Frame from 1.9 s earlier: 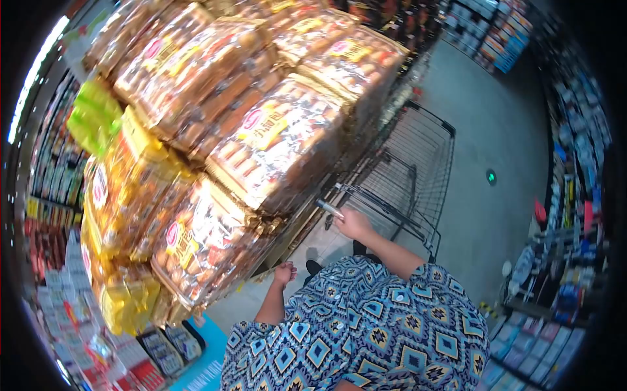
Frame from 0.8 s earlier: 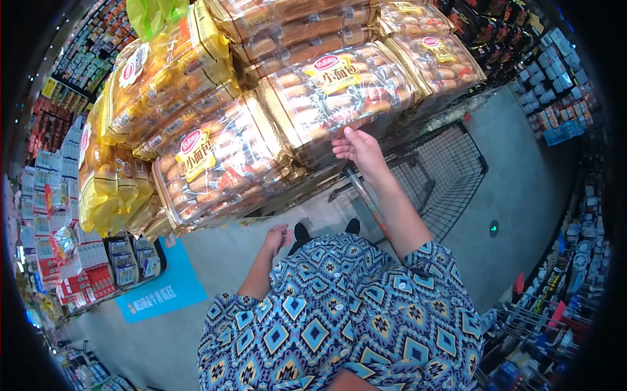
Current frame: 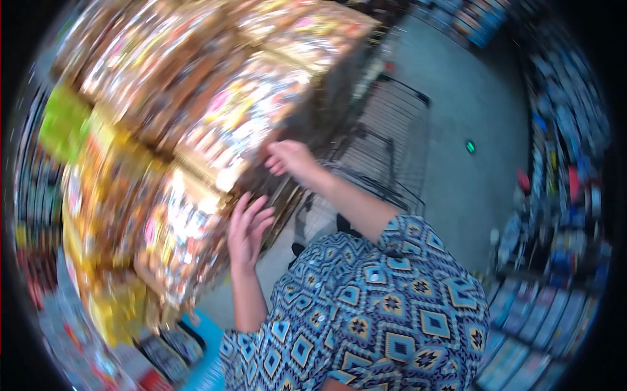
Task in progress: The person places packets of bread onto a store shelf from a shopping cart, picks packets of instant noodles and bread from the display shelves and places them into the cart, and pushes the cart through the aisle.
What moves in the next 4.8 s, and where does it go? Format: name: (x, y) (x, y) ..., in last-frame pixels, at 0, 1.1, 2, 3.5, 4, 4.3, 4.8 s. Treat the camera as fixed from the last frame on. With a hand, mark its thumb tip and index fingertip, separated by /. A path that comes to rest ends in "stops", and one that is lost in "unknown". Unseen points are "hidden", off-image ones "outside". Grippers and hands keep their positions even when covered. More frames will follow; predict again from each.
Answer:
gold-edged packet of mini bread rolls: (245, 117) (264, 126) (266, 123) (305, 169) (382, 134) (373, 150) (350, 158)
left hand: (246, 215)/(248, 197) (225, 220)/(247, 202) (228, 221)/(245, 202) (281, 219)/(258, 193) (294, 216)/(295, 202) (281, 241)/(282, 241) (273, 272)/(274, 272)
right hand: (272, 147)/(268, 157) (285, 164)/(282, 179) (280, 137)/(276, 134) (341, 190)/(329, 164) (404, 148)/(402, 144) (392, 147)/(386, 148) (370, 152)/(363, 156)

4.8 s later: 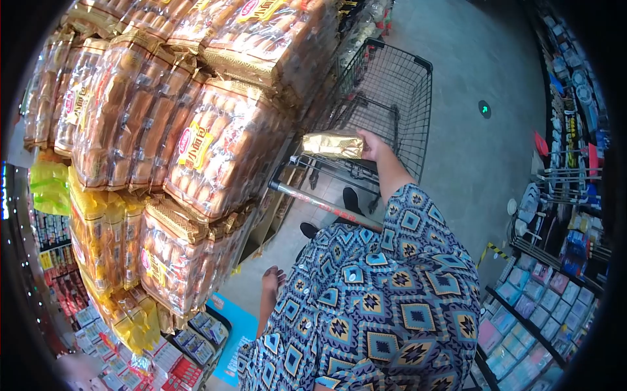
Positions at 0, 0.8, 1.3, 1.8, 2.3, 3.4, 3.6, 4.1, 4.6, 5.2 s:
gold-edged packet of mini bread rolls: (260, 29) (260, 29) (260, 29) (279, 22) (281, 31) (271, 177) (258, 187) (274, 184) (397, 92) (342, 136)
left hand: (274, 266)/(276, 266) (277, 255)/(279, 254) (279, 258)/(281, 258) (278, 263)/(282, 261) (281, 258)/(284, 257) (243, 221)/(255, 190) (251, 224)/(248, 200) (244, 238)/(249, 203) (277, 224)/(287, 217) (280, 269)/(281, 270)
right hand: (357, 131)/(351, 136) (353, 143)/(367, 133) (274, 72)/(284, 71) (291, 58)/(306, 59) (301, 48)/(296, 52) (355, 219)/(337, 157) (344, 226)/(327, 165) (334, 211)/(330, 154) (423, 112)/(407, 102) (363, 126)/(361, 130)

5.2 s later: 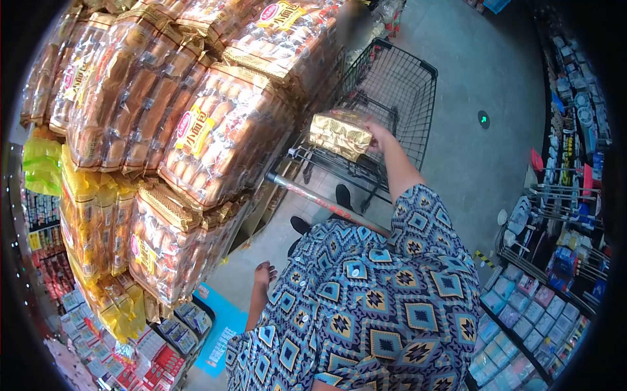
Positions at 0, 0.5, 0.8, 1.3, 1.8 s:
left hand: (268, 260)/(270, 261) (270, 245)/(272, 244) (266, 249)/(267, 248) (267, 242)/(269, 241) (263, 245)/(267, 244)
right hand: (364, 125)/(362, 129) (358, 132)/(362, 127) (355, 135)/(365, 125) (331, 157)/(332, 155) (271, 182)/(270, 176)

